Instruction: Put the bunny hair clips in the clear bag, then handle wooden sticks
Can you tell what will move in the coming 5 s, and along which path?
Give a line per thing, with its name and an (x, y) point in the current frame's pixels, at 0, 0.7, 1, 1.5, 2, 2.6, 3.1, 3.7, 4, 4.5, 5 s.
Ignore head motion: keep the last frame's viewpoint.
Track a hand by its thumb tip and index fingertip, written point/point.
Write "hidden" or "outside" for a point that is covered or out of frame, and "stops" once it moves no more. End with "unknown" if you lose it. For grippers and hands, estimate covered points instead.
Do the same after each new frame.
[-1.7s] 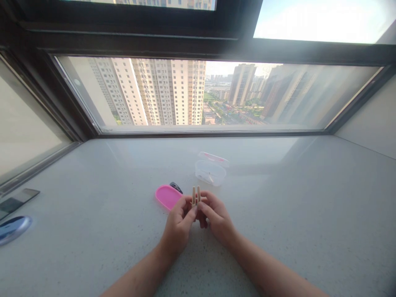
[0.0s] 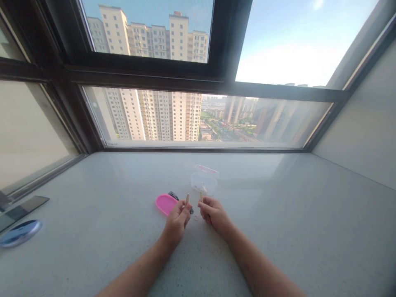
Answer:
short wooden stick: (186, 203) (187, 201) (189, 202) (189, 203) (193, 206) (194, 207) (195, 207) (188, 205) (190, 208) (182, 200) (184, 201)
short wooden stick: (202, 200) (202, 200) (200, 198) (201, 195) (202, 195) (199, 196) (199, 197) (198, 200) (196, 204) (191, 208) (193, 205)
left hand: (191, 203)/(191, 210) (193, 205)/(194, 208) (194, 206)/(195, 210) (193, 207)/(195, 212) (197, 212)/(198, 213) (198, 212)/(197, 219) (199, 213)/(198, 219) (192, 206)/(193, 211) (193, 210)/(195, 212) (184, 202)/(188, 203) (187, 203)/(190, 204)
right hand: (199, 202)/(199, 208) (197, 208)/(193, 206) (198, 204)/(195, 209) (199, 200)/(198, 207) (200, 198)/(200, 208) (198, 201)/(200, 209) (199, 201)/(199, 208) (194, 203)/(192, 210) (194, 206)/(190, 205) (192, 209)/(188, 204) (190, 208)/(192, 209)

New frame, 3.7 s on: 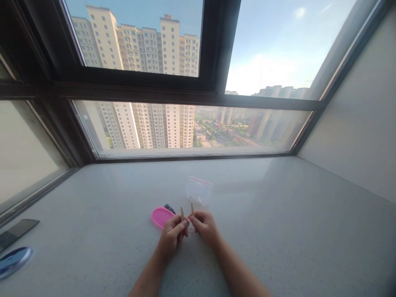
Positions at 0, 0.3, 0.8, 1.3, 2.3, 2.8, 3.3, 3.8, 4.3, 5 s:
short wooden stick: (193, 212) (191, 216) (187, 220) (188, 217) (189, 217) (190, 214) (193, 212) stops
left hand: (187, 219)/(189, 223) (188, 223)/(190, 225) (179, 216)/(183, 216) (182, 217)/(186, 216) (185, 218)/(188, 220) (185, 217)/(187, 221) (185, 216)/(188, 218) (188, 218)/(190, 214) (187, 218)/(190, 212) (187, 215)/(187, 214)
right hand: (189, 216)/(187, 223) (189, 219)/(185, 217) (187, 221)/(183, 216) (185, 221)/(187, 221) (186, 224)/(191, 226) (185, 220)/(188, 222) (188, 217)/(192, 220) (189, 216)/(188, 216) stops

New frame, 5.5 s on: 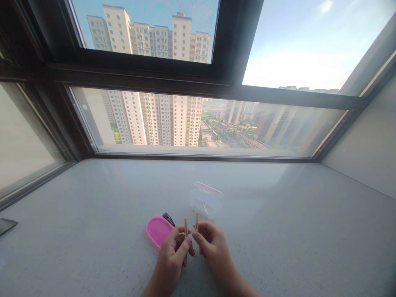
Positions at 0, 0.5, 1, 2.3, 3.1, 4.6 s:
right hand: (192, 232)/(193, 232) (193, 231)/(193, 232) (192, 231)/(193, 233) (193, 233)/(198, 235) (195, 233)/(200, 235) (192, 235)/(198, 239)

